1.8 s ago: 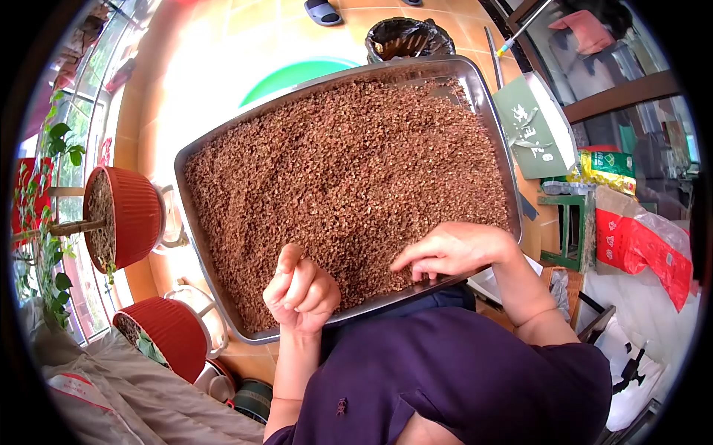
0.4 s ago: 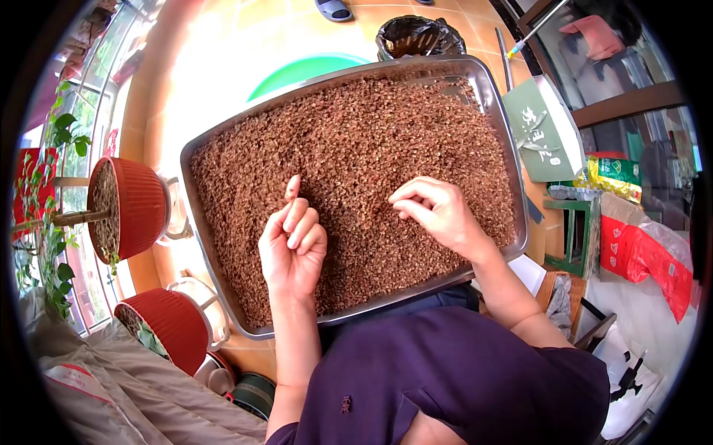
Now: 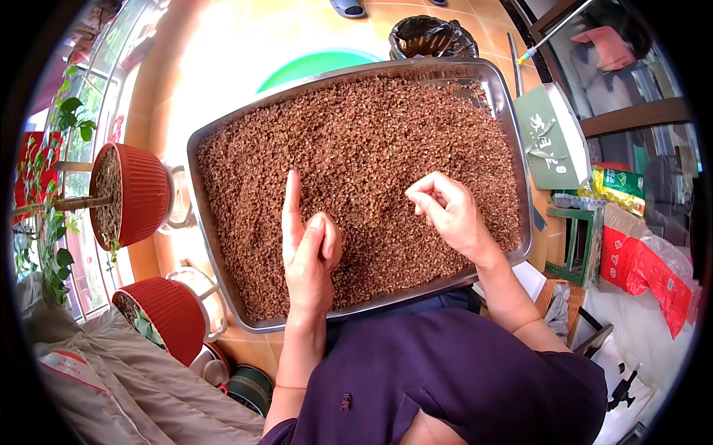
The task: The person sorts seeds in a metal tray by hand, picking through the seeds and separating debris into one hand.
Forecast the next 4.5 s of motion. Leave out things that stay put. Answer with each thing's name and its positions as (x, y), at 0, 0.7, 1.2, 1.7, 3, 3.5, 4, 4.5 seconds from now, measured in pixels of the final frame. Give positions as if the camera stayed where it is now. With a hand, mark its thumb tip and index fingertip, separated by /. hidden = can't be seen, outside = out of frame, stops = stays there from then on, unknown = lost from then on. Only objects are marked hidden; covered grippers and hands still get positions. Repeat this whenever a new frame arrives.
left hand: (323, 217)/(294, 176) (334, 233)/(357, 229) (341, 230)/(366, 241) (267, 238)/(280, 243) (315, 167)/(322, 181) (329, 171)/(335, 185) (328, 172)/(335, 186) (323, 173)/(329, 187)
right hand: (416, 196)/(412, 194) (414, 195)/(407, 189) (355, 195)/(356, 189) (386, 153)/(386, 142) (405, 185)/(413, 184) (422, 152)/(425, 143) (436, 156)/(450, 155) (423, 169)/(428, 168)

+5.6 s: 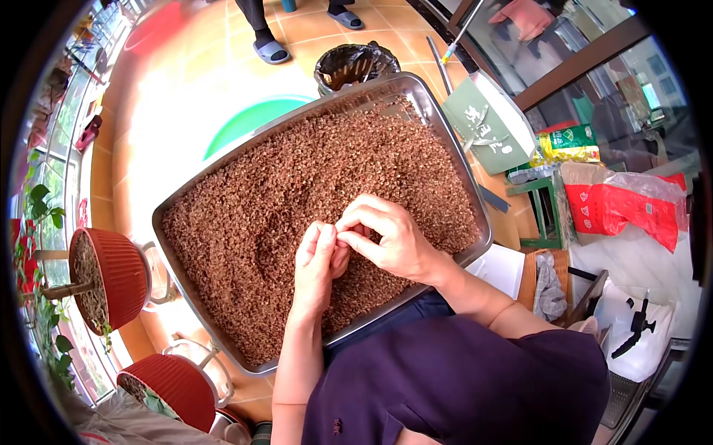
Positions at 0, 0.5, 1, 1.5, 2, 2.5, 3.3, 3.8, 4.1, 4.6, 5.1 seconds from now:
left hand: (329, 227)/(338, 240) (328, 235)/(335, 249) (302, 242)/(313, 254) (319, 245)/(321, 253) (318, 239)/(327, 248) (317, 241)/(327, 247) (315, 239)/(325, 244) (301, 223)/(325, 228) (301, 225)/(318, 236) stops
right hand: (343, 237)/(346, 229) (346, 247)/(343, 239) (359, 156)/(357, 152) (366, 158)/(363, 156) (340, 182)/(341, 173) (349, 167)/(342, 165) (353, 171)/(349, 168) (330, 211)/(320, 206) (323, 185)/(323, 182) (317, 199)/(321, 194) (343, 186)/(341, 188)

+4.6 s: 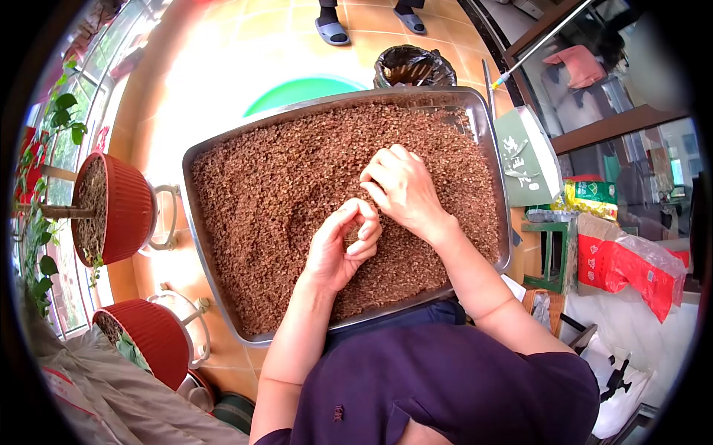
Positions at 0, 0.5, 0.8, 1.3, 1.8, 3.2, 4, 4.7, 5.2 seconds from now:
small bunch of seed debris: (351, 233) (353, 234) (354, 235) (355, 237) hidden hidden hidden hidden (371, 242)
left hand: (350, 202)/(366, 215) (355, 202)/(370, 215) (369, 207)/(375, 222) (351, 198)/(361, 229) (367, 207)/(376, 217) (310, 192)/(320, 183) (323, 205)/(337, 183) (399, 229)/(398, 250) (362, 203)/(382, 229)
right hand: (369, 182)/(373, 178) (404, 176)/(400, 177) (383, 212)/(389, 204) (383, 210)/(386, 208) (381, 200)/(377, 202) (432, 179)/(432, 174) (446, 200)/(449, 199) (411, 239)/(417, 236) (388, 245)/(392, 232)

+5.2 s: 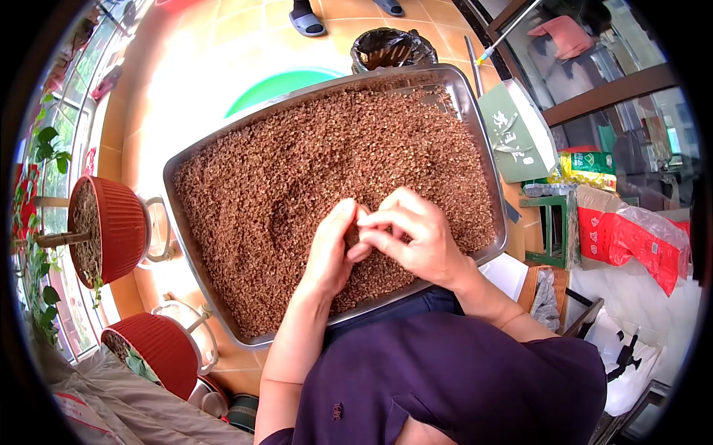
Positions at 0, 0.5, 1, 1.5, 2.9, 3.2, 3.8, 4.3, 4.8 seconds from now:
small bunch of seed debris: (352, 236) hidden hidden hidden hidden hidden hidden (322, 239) (325, 236)
left hand: (339, 196)/(363, 221) (246, 197)/(256, 230) (253, 196)/(262, 230) (269, 194)/(278, 231) (358, 205)/(366, 212) (348, 201)/(362, 206) (358, 206)/(363, 204) (323, 203)/(331, 208) (329, 212)/(332, 220)
right hand: (368, 238)/(371, 224) (351, 260)/(340, 253) (360, 200)/(359, 194) (402, 168)/(405, 166) (370, 199)/(362, 202) (368, 211)/(362, 199) (374, 208)/(370, 199) (392, 230)/(396, 215) (424, 193)/(437, 190)

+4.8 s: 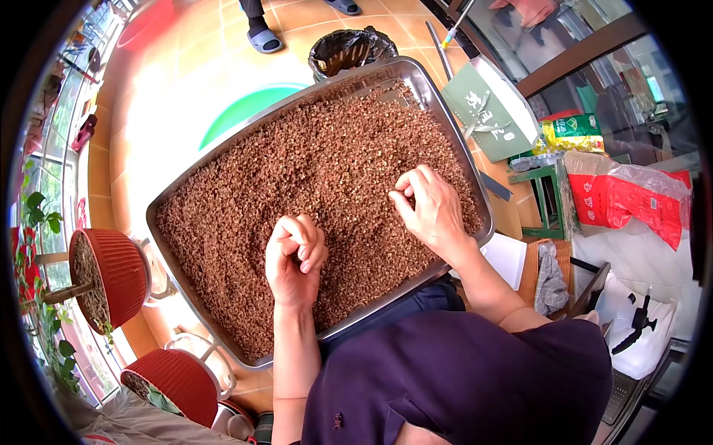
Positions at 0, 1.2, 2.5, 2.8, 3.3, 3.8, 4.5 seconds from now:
small bunch of seed debris: (295, 258) (319, 254) hidden (328, 254) (318, 255) (317, 256) hidden
left hand: (294, 234)/(299, 241) (295, 212)/(325, 225) (318, 217)/(335, 232) (322, 218)/(347, 233) (313, 217)/(331, 230) (314, 217)/(330, 230) (296, 216)/(310, 229)
right hand: (394, 195)/(406, 189) (355, 243)/(363, 239) (381, 180)/(383, 177) (363, 213)/(364, 208) (363, 175)/(366, 171) (379, 170)/(384, 172) (395, 182)/(399, 181)

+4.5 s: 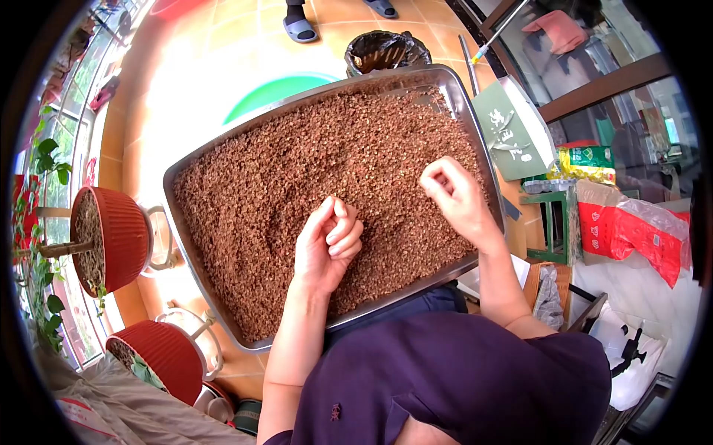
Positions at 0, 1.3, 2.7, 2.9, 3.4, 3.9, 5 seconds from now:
small bunch of seed debris: hidden hidden (308, 238) (307, 237) (328, 239) (297, 241) (302, 243)
left hand: (327, 199)/(340, 213) (288, 221)/(273, 187) (297, 199)/(322, 196) (296, 199)/(316, 198) (313, 197)/(348, 207) (284, 198)/(295, 209) (293, 199)/(305, 212)
right hand: (425, 181)/(428, 181) (419, 171)/(413, 149) (391, 165)/(389, 169) (392, 164)/(393, 164) (347, 201)/(338, 195) (361, 169)/(367, 167) (371, 167)/(361, 171)

